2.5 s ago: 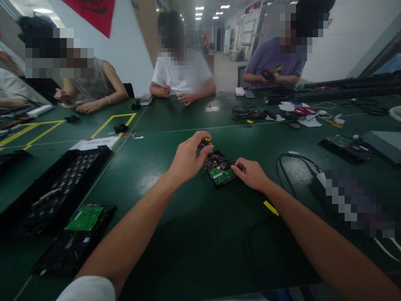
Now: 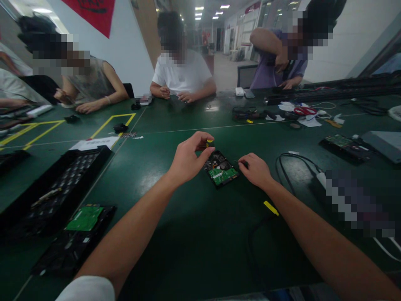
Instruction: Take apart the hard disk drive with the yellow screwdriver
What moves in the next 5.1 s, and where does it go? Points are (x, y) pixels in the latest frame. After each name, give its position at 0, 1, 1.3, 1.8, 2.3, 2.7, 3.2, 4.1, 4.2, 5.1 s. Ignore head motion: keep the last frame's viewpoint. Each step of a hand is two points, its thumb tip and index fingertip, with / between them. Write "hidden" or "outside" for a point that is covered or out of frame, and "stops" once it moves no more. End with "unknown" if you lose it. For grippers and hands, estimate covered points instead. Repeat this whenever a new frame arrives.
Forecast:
yellow and black screwdriver: (209, 144) (210, 146) (209, 146) (208, 145) (201, 144) (205, 146) (206, 145) (199, 142) (197, 140) (202, 143)
left hand: (212, 149)/(214, 140) (214, 150)/(216, 141) (213, 150)/(215, 141) (212, 149)/(215, 140) (206, 147)/(207, 138) (208, 150)/(211, 142) (208, 149)/(212, 141) (201, 143)/(203, 135) (199, 141)/(200, 133) (205, 145)/(208, 136)
right hand: (240, 163)/(239, 162) (223, 173)/(221, 172) (217, 178)/(216, 177) (218, 178)/(216, 177) (234, 164)/(232, 164) (235, 165)/(231, 166) (238, 167)/(236, 170) (235, 165)/(233, 169) (233, 165)/(233, 166) (230, 167)/(227, 166)

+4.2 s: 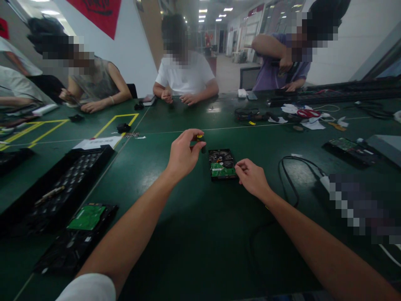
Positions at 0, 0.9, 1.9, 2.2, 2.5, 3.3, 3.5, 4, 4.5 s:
yellow and black screwdriver: (200, 141) (206, 144) (207, 142) (206, 142) (207, 142) (206, 142) (208, 143) (207, 142) (210, 146)
left hand: (202, 143)/(204, 134) (208, 147)/(211, 138) (207, 146)/(213, 135) (207, 145)/(211, 134) (207, 146)/(212, 135) (207, 146)/(212, 135) (210, 146)/(214, 137) (210, 144)/(212, 138) (210, 147)/(216, 140)
right hand: (236, 166)/(235, 168) (232, 169)/(229, 168) (228, 170)/(228, 162) (226, 178)/(225, 165) (227, 179)/(225, 167) stops

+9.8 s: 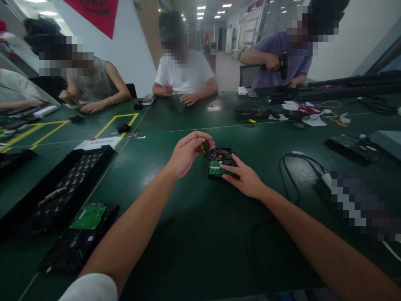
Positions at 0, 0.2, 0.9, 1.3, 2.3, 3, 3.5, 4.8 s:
left hand: (205, 139)/(211, 138) (206, 140)/(211, 140) (206, 136)/(211, 140) (210, 138)/(208, 142) (212, 140)/(215, 146) stops

